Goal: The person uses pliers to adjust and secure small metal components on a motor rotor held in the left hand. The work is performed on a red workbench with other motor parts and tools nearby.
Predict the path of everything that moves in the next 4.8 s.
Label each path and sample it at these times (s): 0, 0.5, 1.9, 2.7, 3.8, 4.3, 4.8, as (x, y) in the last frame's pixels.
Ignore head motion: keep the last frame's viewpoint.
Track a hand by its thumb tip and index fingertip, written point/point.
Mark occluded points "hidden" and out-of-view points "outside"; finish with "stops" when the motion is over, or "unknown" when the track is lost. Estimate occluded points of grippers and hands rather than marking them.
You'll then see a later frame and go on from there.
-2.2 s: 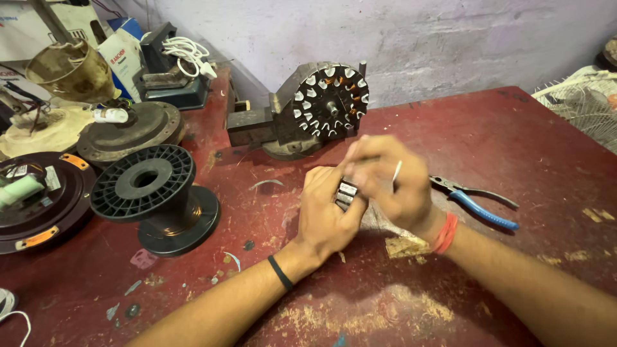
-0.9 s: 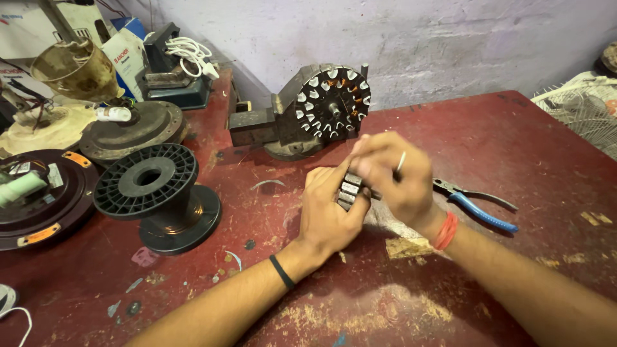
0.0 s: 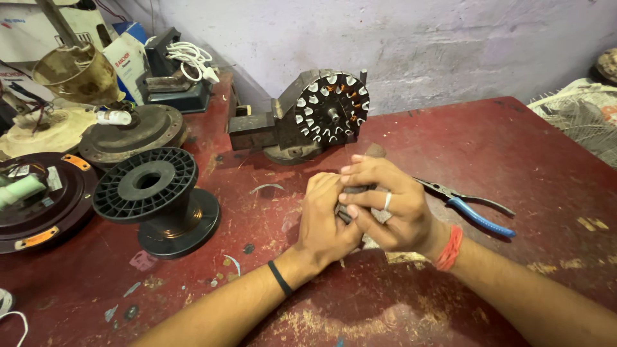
bare slotted metal motor rotor: (344, 207) (356, 189) (352, 202) (357, 189) (363, 183) (350, 198) (349, 197)
flat metal file: (361, 177) hidden hidden hidden (405, 162) (397, 176) (398, 173)
left hand: (364, 206)/(361, 179) (362, 199)/(358, 162) (367, 205)/(360, 167) (362, 200)/(357, 164) (361, 196)/(361, 158) (365, 190)/(361, 166) (362, 188)/(356, 172)
right hand: (359, 201)/(351, 195) (373, 160)/(365, 160) (375, 171)/(364, 177) (377, 159)/(364, 165) (389, 153)/(379, 155) (377, 176)/(363, 160) (374, 176)/(364, 167)

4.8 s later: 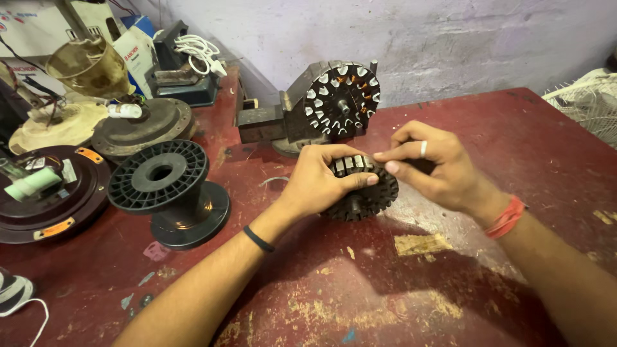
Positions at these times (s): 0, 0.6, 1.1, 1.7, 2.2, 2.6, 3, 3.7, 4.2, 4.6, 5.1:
flat metal file: (410, 165) (372, 175) (389, 170) (370, 171) (402, 170) (398, 172) (393, 172) (389, 173) (370, 173) (376, 175) (394, 175)
right hand: (385, 168)/(375, 159) (367, 195)/(352, 166) (372, 185)/(359, 161) (366, 194)/(352, 165) (377, 183)/(365, 158) (376, 181)/(362, 159) (377, 188)/(364, 161) (375, 195)/(360, 164) (368, 199)/(353, 167) (372, 202)/(357, 165) (380, 202)/(360, 163)

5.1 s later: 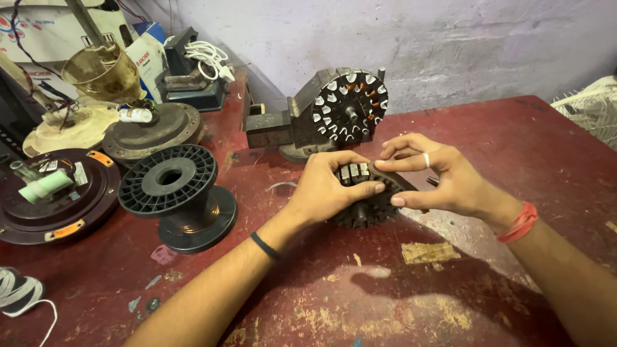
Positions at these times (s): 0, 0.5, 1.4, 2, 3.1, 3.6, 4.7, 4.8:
flat metal file: (401, 181) (387, 183) (396, 226) stops
blue-handled needle-nose pliers: (434, 182) (434, 182) (479, 208) (463, 156) (468, 122) (426, 99) (405, 109) (412, 104)
left hand: (377, 188)/(369, 172) (378, 190)/(373, 171) (376, 191)/(373, 173) (381, 188)/(377, 170) (378, 180)/(364, 166) (382, 190)/(362, 178) (385, 187)/(360, 151) (383, 187)/(360, 150)
right hand: (388, 208)/(368, 169) (383, 215)/(363, 170) (466, 217)/(462, 197) (471, 152)/(474, 146) (477, 89)/(454, 88) (420, 80)/(398, 47) (423, 75)/(398, 59) (433, 70)/(407, 45)

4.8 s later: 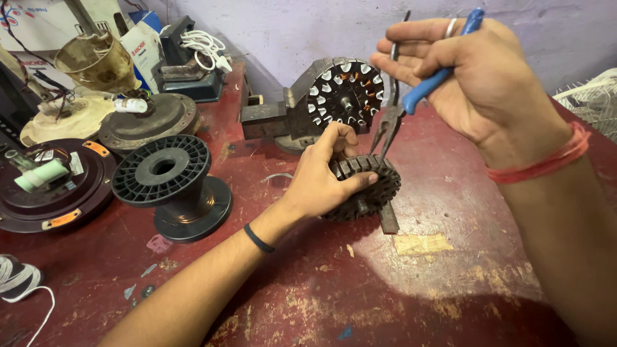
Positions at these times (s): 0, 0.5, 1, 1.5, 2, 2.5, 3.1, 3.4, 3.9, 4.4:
blue-handled needle-nose pliers: (403, 94) (394, 100) (390, 102) (386, 110) (407, 103) (404, 108) (403, 109) (402, 111) (410, 122) (427, 135)
left hand: (374, 178)/(352, 141) (376, 176)/(360, 137) (366, 155)/(369, 152) (375, 157)/(372, 153) (375, 173)/(367, 118) (376, 169)/(365, 133) (377, 179)/(366, 156) (360, 175)/(359, 155) (359, 171)/(356, 158) (369, 183)/(368, 167)
right hand: (424, 59)/(399, 33) (409, 74)/(390, 31) (413, 72)/(388, 26) (410, 52)/(384, 37) (450, 45)/(430, 14) (444, 59)/(430, 19) (428, 74)/(400, 39) (436, 77)/(417, 38) (443, 102)/(425, 63) (462, 116)/(448, 67)

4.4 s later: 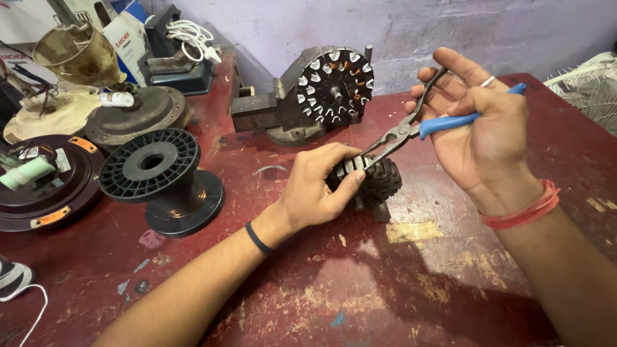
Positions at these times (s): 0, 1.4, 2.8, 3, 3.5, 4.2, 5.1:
bare slotted metal motor rotor: (366, 180) (360, 177) (342, 187) (342, 188) (354, 178) stops
blue-handled needle-nose pliers: (419, 122) (414, 113) (364, 157) (361, 157) (405, 86) (398, 96) (390, 101)
left hand: (362, 173)/(360, 156) (365, 164)/(360, 149) (327, 116)/(343, 134) (327, 113)/(339, 135) (373, 165)/(348, 105) (372, 165)/(366, 122) (374, 164)/(364, 124)
right hand: (453, 103)/(439, 52) (454, 95)/(443, 21) (350, 74)/(381, 99) (355, 80)/(385, 101) outside/(492, 32) (465, 4)/(469, 45) (462, 15)/(460, 62)

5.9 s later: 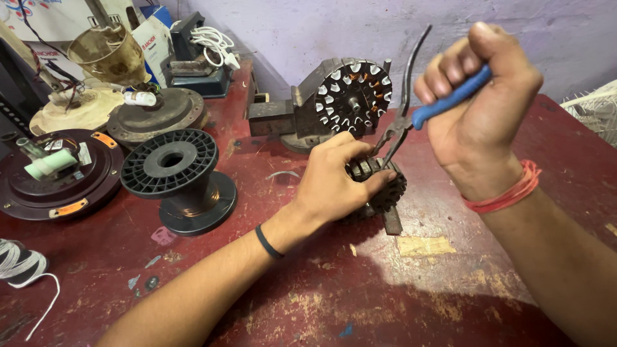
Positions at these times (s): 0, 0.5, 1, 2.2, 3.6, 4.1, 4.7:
left hand: (392, 175)/(371, 149) (390, 181)/(376, 154) (375, 174)/(376, 139) (380, 176)/(377, 145) (388, 176)/(370, 158) (387, 173)/(372, 154) (387, 171)/(372, 152)
right hand: (484, 35)/(476, 70) (446, 46)/(416, 30) (455, 47)/(423, 29) (448, 71)/(430, 19) (443, 76)/(430, 30) (450, 80)/(436, 37) (445, 92)/(428, 23)

